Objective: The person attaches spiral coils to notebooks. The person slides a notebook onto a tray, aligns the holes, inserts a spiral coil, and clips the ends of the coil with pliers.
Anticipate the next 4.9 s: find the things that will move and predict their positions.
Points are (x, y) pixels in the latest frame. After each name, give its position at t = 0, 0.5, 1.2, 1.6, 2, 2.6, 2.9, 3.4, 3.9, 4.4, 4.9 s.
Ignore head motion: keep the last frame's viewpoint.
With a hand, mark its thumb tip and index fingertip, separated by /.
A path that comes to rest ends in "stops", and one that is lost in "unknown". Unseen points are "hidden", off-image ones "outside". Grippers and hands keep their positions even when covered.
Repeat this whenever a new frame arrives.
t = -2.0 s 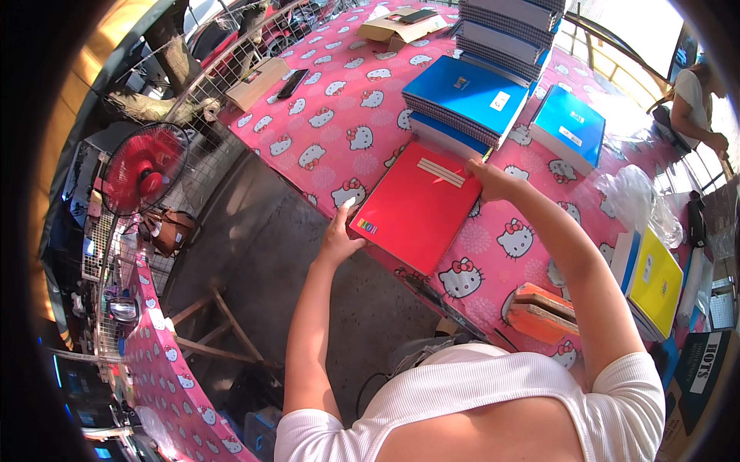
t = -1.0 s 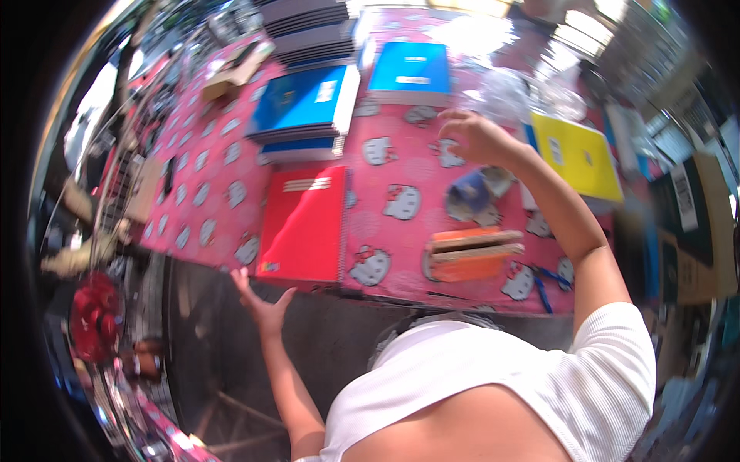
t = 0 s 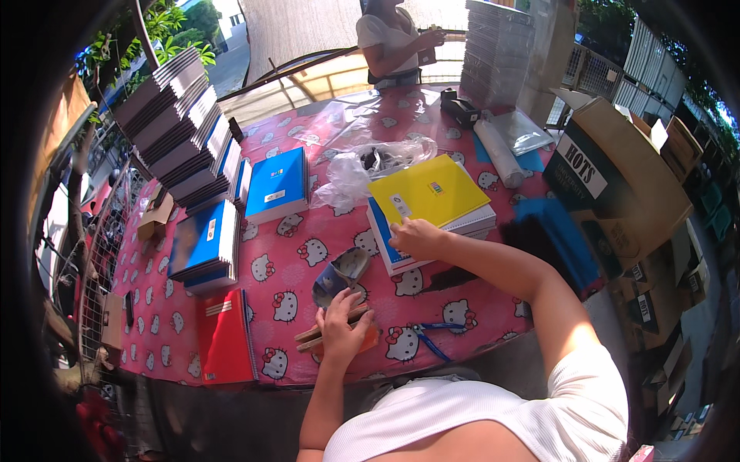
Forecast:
yellow notebook: (429, 194) (427, 192) (425, 192) (400, 180) (423, 188) (404, 210) (327, 291) (327, 315) (320, 316) stops
black spiral coil: hidden hidden hidden hidden hidden hidden hidden hidden (505, 249) (444, 287) (440, 287)
left hand: (370, 314)/(357, 294) (367, 308)/(365, 299) (369, 309)/(366, 299) (367, 247)/(344, 215) (377, 188)/(373, 176) (356, 227)/(345, 213) (272, 307)/(260, 291) (359, 316)/(344, 277) (359, 299)/(357, 292) (369, 298)/(363, 290) (369, 306)/(364, 298)
right hand: (404, 246)/(402, 243) (412, 244)/(393, 234) (409, 238)/(393, 235) (413, 190)/(390, 180) (478, 184)/(491, 154) (448, 226)/(453, 207) (390, 304)/(385, 282) (437, 288)/(445, 273) (472, 261)/(471, 246) (404, 303)/(390, 271) (403, 291)/(392, 277)

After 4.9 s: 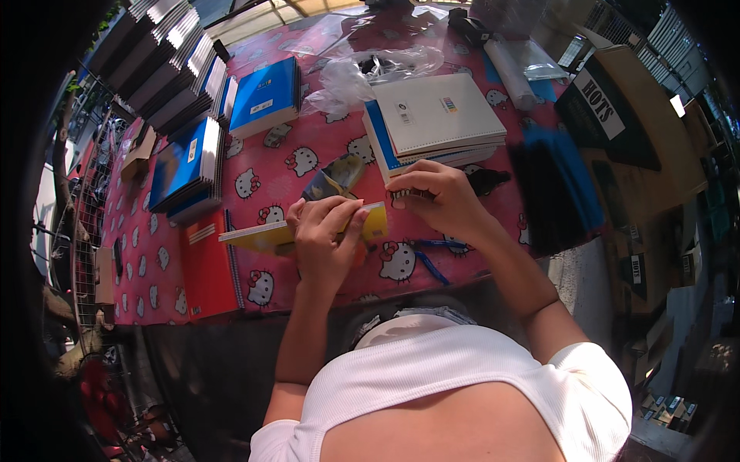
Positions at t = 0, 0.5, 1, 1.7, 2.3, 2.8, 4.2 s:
yellow notebook: (303, 230) (308, 249) (304, 233) (299, 227) (300, 230) (297, 234) (305, 235)
small blue slipper: (334, 179) (334, 179) (334, 179) (334, 179) (334, 179) (334, 179) (372, 178)
black spiral coil: (445, 196) (436, 243) (437, 211) (428, 191) (426, 194) (423, 197) (408, 201)
left hand: (362, 214)/(357, 206) (371, 262)/(366, 250) (369, 222)/(357, 202) (367, 212)/(355, 200) (365, 215)/(356, 203) (367, 220)/(357, 206) (360, 222)/(337, 216)
right hand: (402, 198)/(391, 181) (395, 247)/(387, 241) (396, 219)/(387, 204) (389, 207)/(385, 190) (404, 199)/(391, 187) (373, 215)/(374, 203) (398, 196)/(376, 175)

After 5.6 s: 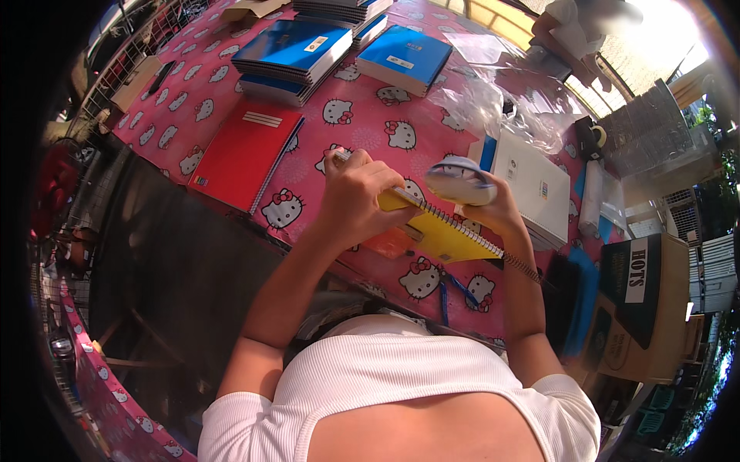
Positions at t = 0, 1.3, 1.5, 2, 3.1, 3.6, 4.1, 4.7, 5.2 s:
yellow notebook: (425, 223) (425, 211) (425, 211) (414, 218) (464, 231) (257, 107) (246, 150) stops
small blue slipper: (460, 182) (397, 154) (395, 148) (361, 163) stops
blue-handled pliers: (452, 290) (452, 290) (452, 290) (441, 296) (491, 260) (462, 293) stops
black spiral coil: (483, 243) (437, 210) (437, 205) (429, 196) (488, 215) (205, 78) (214, 138) stops
left hand: (413, 211)/(401, 187) (360, 173)/(353, 147) (352, 166)/(354, 144) (361, 153)/(364, 144) (455, 210)/(464, 203) (180, 130)/(180, 136) (192, 169)/(181, 163) (187, 174)/(175, 172) (387, 190)/(386, 156)
right hand: (458, 221)/(453, 182) (416, 176)/(407, 149) (417, 179)/(419, 155) (438, 305)/(457, 289) (481, 256)/(457, 251) (463, 295)/(474, 286) (494, 234)/(500, 227) (490, 207)/(487, 197) (494, 196)/(488, 185)

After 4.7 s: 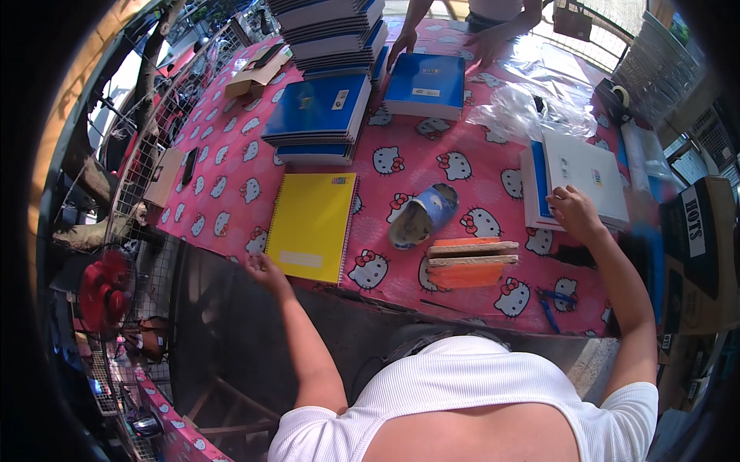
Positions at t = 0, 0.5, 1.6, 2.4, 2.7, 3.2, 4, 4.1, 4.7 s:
white notebook: (584, 177) (588, 177) (496, 233) (508, 245) (495, 247) (503, 252) (499, 255) (497, 256) (489, 255)
black spiral coil: hidden hidden hidden (632, 264) (628, 255) (591, 273) stops
left hand: (258, 254)/(244, 254) (469, 231)/(458, 199) (440, 236)/(419, 200) (534, 257)/(537, 229) (535, 252)/(535, 230) (542, 261)/(540, 252) (545, 265)/(541, 257) (543, 264)/(538, 255) (532, 269)/(539, 257)
right hand: (556, 211)/(551, 202) (557, 199)/(549, 191) (515, 254)/(515, 239) (632, 252)/(639, 253) (618, 247)/(625, 232) (570, 267)/(569, 248) (563, 273)/(559, 255) (561, 269)/(562, 250) (562, 271)/(569, 259)

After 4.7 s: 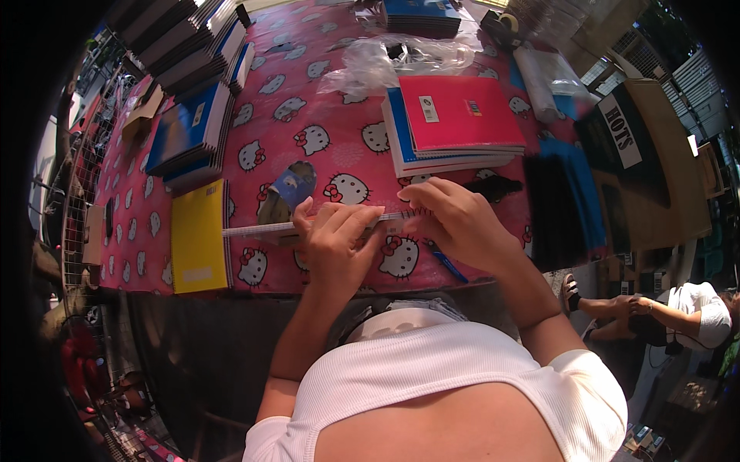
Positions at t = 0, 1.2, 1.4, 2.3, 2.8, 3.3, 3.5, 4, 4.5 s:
white notebook: (310, 226) (316, 231) (317, 227) (324, 220) (333, 220) (332, 223) (331, 226) (317, 231) (321, 226)
small blue slipper: (287, 193) (328, 165) (322, 160) (403, 178) (359, 178) (355, 150) (323, 162) (297, 189) (287, 173)
black spiral coil: (451, 216) (461, 245) (453, 229) (441, 206) (418, 203) (412, 207) (401, 205) (359, 224) (333, 214)
left hand: (380, 226)/(379, 211) (378, 239)/(359, 215) (383, 231)/(360, 214) (374, 220)/(356, 202) (328, 220)/(307, 209) (312, 225)/(287, 211) (301, 224)/(275, 210) (273, 226)/(241, 211) (258, 223)/(241, 208)
right hand: (416, 219)/(416, 203) (359, 174)/(354, 148) (358, 171)/(353, 154) (414, 186)/(393, 160) (396, 188)/(376, 165) (364, 189)/(339, 156) (344, 187)/(324, 161) (341, 187)/(318, 171) (317, 191)/(294, 173)

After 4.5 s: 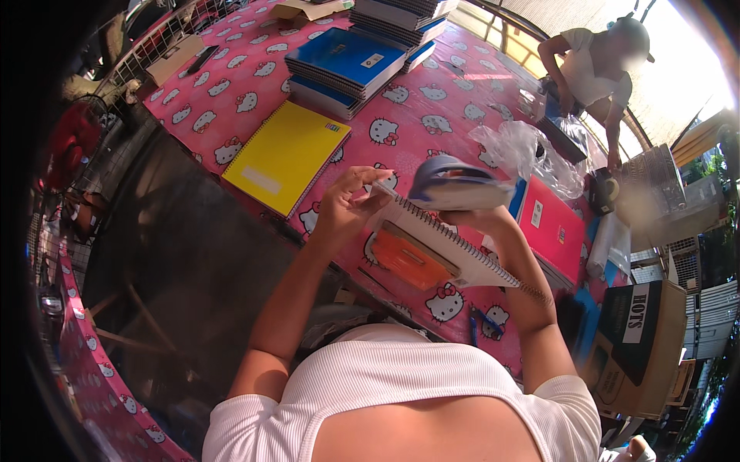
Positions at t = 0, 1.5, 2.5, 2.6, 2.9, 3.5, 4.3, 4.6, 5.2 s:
white notebook: (445, 243) (463, 229) (447, 209) (392, 180) (260, 117) (295, 147) (351, 155) stops
pink notebook: (552, 229) (552, 229) (552, 229) (552, 229) (552, 229) (560, 234) (555, 227) (523, 215) (422, 238)
small blue slipper: (460, 185) (446, 209) stops
blue-handled pliers: (480, 322) (475, 339) (494, 304) (491, 309) (487, 321) stops
black spiral coil: (462, 243) (470, 217) (464, 191) (414, 162) (299, 144) (324, 168) (362, 172) stops
left hand: (394, 194)/(391, 170) (417, 187)/(420, 172) (374, 147)/(366, 129) (271, 97)/(279, 91) (342, 66)/(346, 64) (342, 131)/(353, 117) (501, 230)/(512, 197) (484, 207)/(487, 194) (457, 243)/(462, 179)
right hand: (446, 211)/(439, 181) (467, 335)/(487, 324) (475, 299)/(490, 293) (477, 305)/(492, 301) (504, 262)/(511, 262) (522, 253)/(527, 231) (526, 238)/(534, 215) (549, 282)/(598, 257) (459, 283)/(463, 267)

